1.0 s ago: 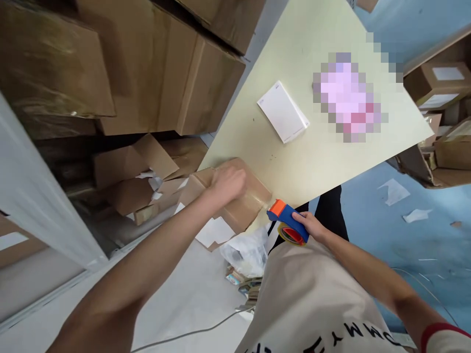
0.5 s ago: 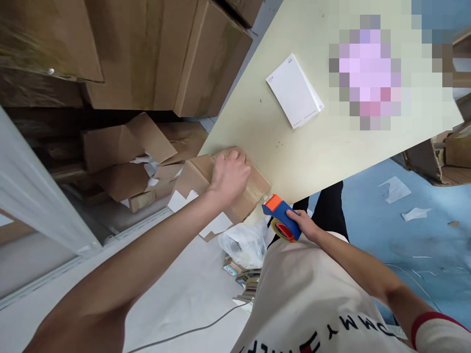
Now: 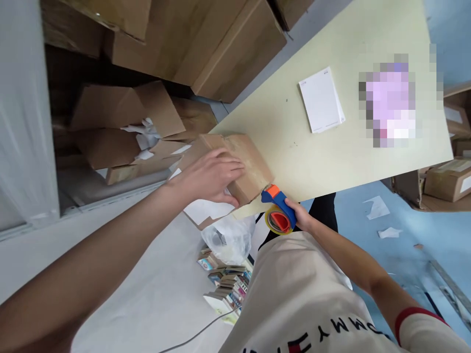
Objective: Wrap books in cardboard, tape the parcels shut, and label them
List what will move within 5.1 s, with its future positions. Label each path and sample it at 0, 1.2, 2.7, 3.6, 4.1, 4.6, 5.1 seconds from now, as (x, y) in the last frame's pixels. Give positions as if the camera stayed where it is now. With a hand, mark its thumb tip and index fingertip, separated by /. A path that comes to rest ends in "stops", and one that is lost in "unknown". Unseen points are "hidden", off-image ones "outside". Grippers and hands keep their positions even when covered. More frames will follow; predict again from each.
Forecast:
cardboard parcel: hidden (220, 184) (203, 208) (215, 186) (215, 186) (213, 179) (188, 181)
blue and orange tape dispenser: (279, 209) (284, 171) (290, 192) (267, 141) (302, 218) (289, 183) (278, 147)
right hand: (283, 198)/(277, 205) (296, 180)/(283, 152) (302, 201)/(292, 171) (279, 145)/(263, 120) (312, 225)/(304, 194) (295, 192)/(295, 163) (290, 159)/(279, 132)

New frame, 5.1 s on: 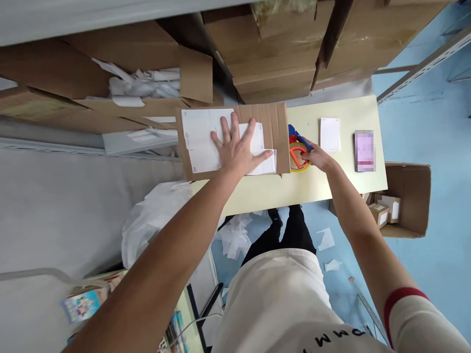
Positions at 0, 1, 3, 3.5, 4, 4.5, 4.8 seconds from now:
cardboard parcel: (234, 141) (200, 185) (236, 145) (246, 186) (250, 181) (242, 179) (236, 178)
blue and orange tape dispenser: (297, 150) (277, 220) outside stops
left hand: (272, 153)/(253, 119) (247, 262)/(245, 234) (165, 163)/(190, 162) (190, 188)/(193, 182) (217, 189)/(187, 165) (255, 205)/(249, 179) (274, 195)/(270, 169)
right hand: (303, 162)/(297, 142) (282, 242)/(291, 215) (278, 179)/(279, 160) (293, 180)/(291, 183) (274, 192)/(283, 165) (259, 199)/(262, 176) (270, 203)/(269, 174)

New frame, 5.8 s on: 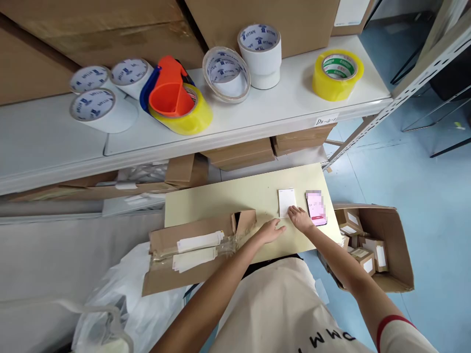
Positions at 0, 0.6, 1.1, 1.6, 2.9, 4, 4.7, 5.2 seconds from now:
white adhesive label: (287, 202) (291, 202) (288, 202) (267, 195) (269, 221) (265, 231) (166, 293) outside
left hand: (285, 227)/(282, 222) (286, 210)/(282, 209) (287, 214)/(279, 204) (262, 201)/(254, 188) (285, 212)/(277, 216) (260, 215)/(264, 210) (133, 346)/(155, 318) outside
right hand: (293, 215)/(287, 212) (288, 217)/(290, 212) (294, 209)/(293, 208) (281, 211)/(281, 214) (283, 212)/(283, 215) (271, 233)/(278, 207) (159, 335)/(167, 312) outside

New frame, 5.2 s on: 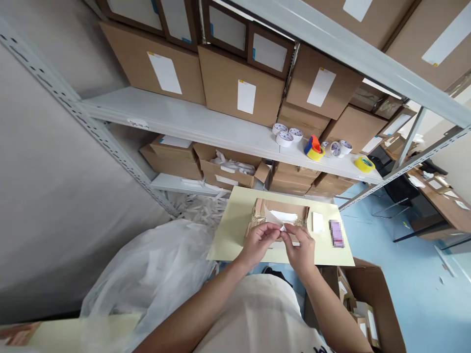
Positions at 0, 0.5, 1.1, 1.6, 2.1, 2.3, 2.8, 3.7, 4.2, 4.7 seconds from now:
white adhesive label: (278, 224) (282, 235) (300, 229) (303, 226) (296, 220) (290, 220) (285, 213) (274, 206) (278, 217) (280, 226)
white label backing paper: hidden hidden hidden hidden (289, 207) (278, 207) (254, 210) hidden hidden hidden
left hand: (280, 230)/(280, 231) (285, 231)/(282, 236) (306, 224)/(301, 229) (307, 222)/(304, 228) (295, 219)/(292, 227) (279, 219)/(274, 227) (237, 204)/(232, 208) (274, 227)/(275, 218) (266, 210)/(264, 213) (268, 217)/(265, 212)
right hand: (283, 232)/(281, 228) (283, 236)/(279, 232) (302, 228)/(297, 227) (306, 226)/(301, 225) (305, 217)/(301, 222) (303, 215)/(301, 221) (306, 210)/(304, 215) (290, 215)/(287, 222) (289, 219)/(289, 216) (293, 225)/(291, 224)

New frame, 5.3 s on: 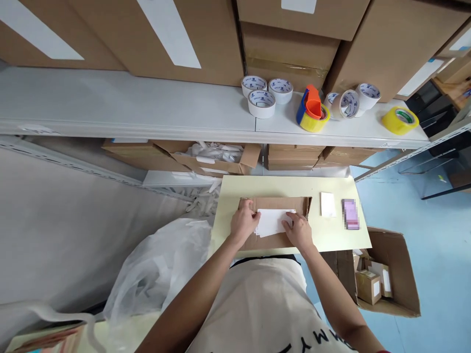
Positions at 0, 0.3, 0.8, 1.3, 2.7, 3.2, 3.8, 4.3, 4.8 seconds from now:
cardboard parcel: (273, 222) (273, 222) (273, 222) (277, 219) (319, 229) (379, 261) (370, 251) stops
white adhesive label: (274, 221) (275, 221) (276, 222) (278, 219) (325, 231) (380, 263) (373, 253) stops
left hand: (257, 213)/(254, 202) (257, 211)/(252, 203) (267, 246)/(269, 221) (262, 236)/(262, 213) (371, 232)/(344, 211) (436, 270)/(425, 252) (372, 269)/(359, 258) (269, 280)/(266, 267) (217, 337)/(216, 322)
right hand: (285, 221)/(284, 213) (284, 218)/(286, 216) (278, 243)/(283, 221) (282, 230)/(292, 212) (407, 279)/(395, 263) (461, 322)/(452, 317) (387, 277)/(388, 262) (300, 278)/(294, 261) (233, 296)/(236, 282)

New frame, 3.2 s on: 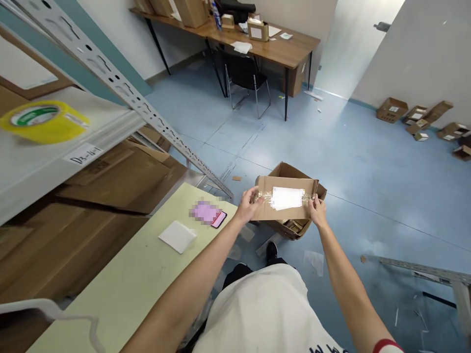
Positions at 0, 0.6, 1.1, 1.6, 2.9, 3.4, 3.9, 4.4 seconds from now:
left hand: (263, 198)/(257, 188) (205, 282)/(207, 273) outside outside unknown
right hand: (310, 199)/(313, 195) (251, 242)/(249, 226) outside outside unknown

